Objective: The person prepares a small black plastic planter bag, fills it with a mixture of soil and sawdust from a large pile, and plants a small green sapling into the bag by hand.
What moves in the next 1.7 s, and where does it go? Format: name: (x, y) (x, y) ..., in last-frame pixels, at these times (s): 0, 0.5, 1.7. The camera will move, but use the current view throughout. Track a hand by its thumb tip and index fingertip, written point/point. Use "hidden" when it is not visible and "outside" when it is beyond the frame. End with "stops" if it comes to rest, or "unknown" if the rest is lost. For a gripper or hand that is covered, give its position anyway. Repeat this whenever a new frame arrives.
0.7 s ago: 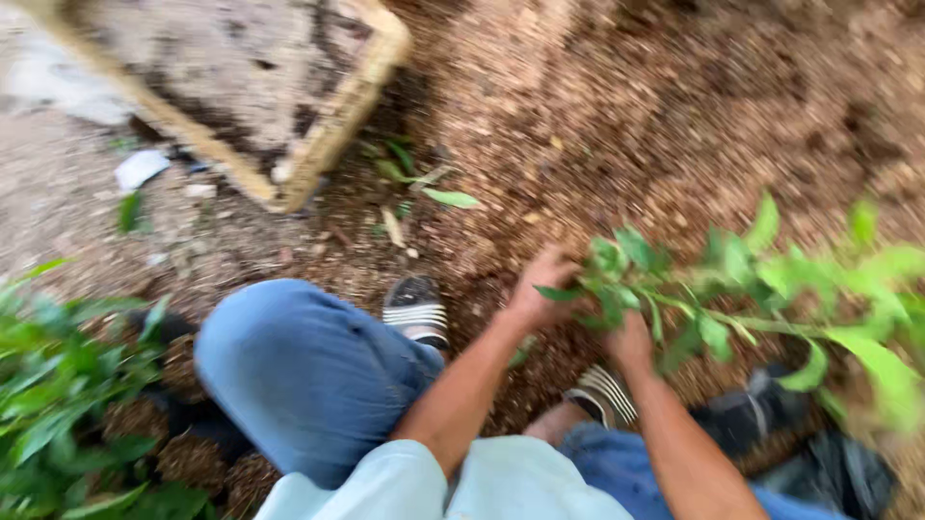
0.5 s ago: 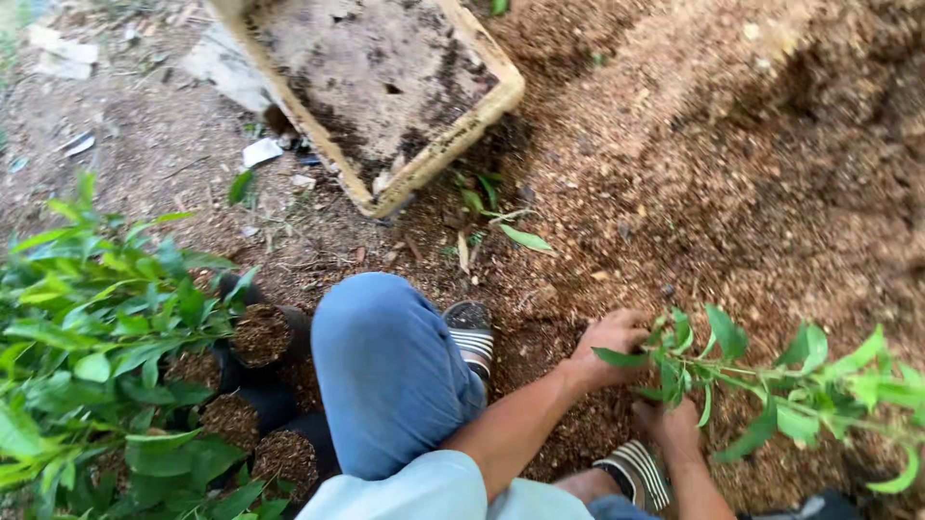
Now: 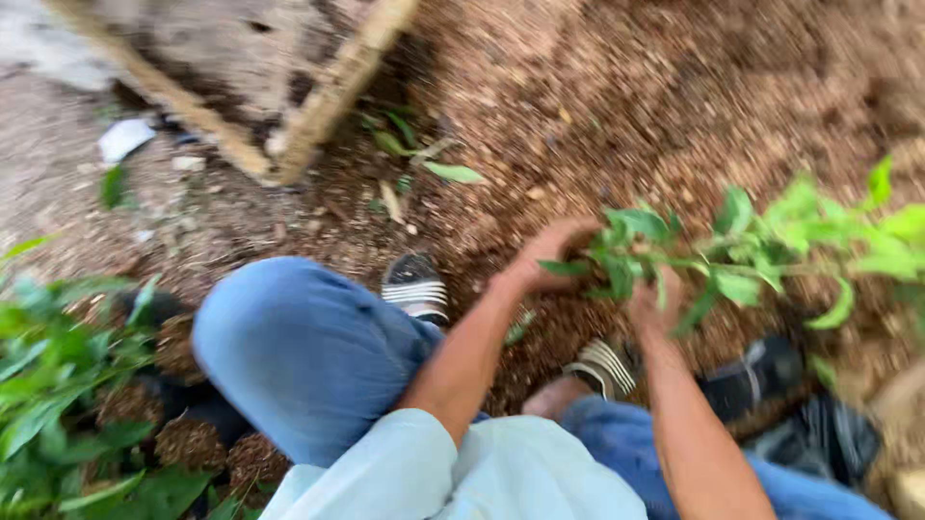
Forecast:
green leafy sapling: (737, 260) (736, 230) (596, 134)
small black plastic planter bag: hidden (584, 280) (536, 228)
left hand: (590, 268)/(598, 232) (576, 280)/(601, 247) (552, 188)/(551, 181)
right hand: (616, 279)/(615, 275) (613, 280)/(615, 270) (611, 211)/(599, 207)

